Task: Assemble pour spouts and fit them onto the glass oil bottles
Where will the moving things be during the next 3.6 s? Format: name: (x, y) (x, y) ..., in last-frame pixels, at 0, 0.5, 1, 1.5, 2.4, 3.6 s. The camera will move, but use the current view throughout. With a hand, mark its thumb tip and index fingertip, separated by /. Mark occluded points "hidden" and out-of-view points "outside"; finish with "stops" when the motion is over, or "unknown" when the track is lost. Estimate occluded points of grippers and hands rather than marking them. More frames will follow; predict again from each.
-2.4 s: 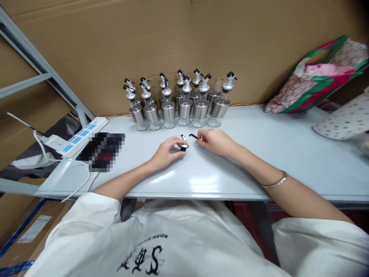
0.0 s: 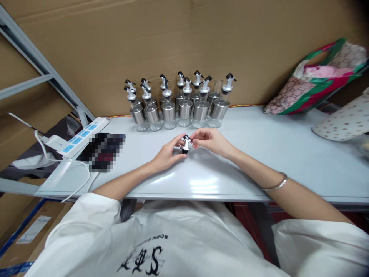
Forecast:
silver pour spout with black stopper: (186, 145) (186, 146) (188, 148) (190, 152) (188, 146) (184, 147)
small black spout lever cap: (188, 138) (188, 138) (191, 141) (194, 145) (191, 139) (188, 140)
left hand: (186, 156)/(187, 134) (186, 157)/(188, 135) (187, 159)/(190, 137) (188, 162)/(194, 141) (186, 156)/(189, 135) (183, 158)/(186, 135)
right hand: (190, 144)/(191, 140) (190, 144)/(192, 140) (194, 144)/(188, 142) (197, 150)/(190, 148) (195, 145)/(186, 142) (191, 145)/(183, 142)

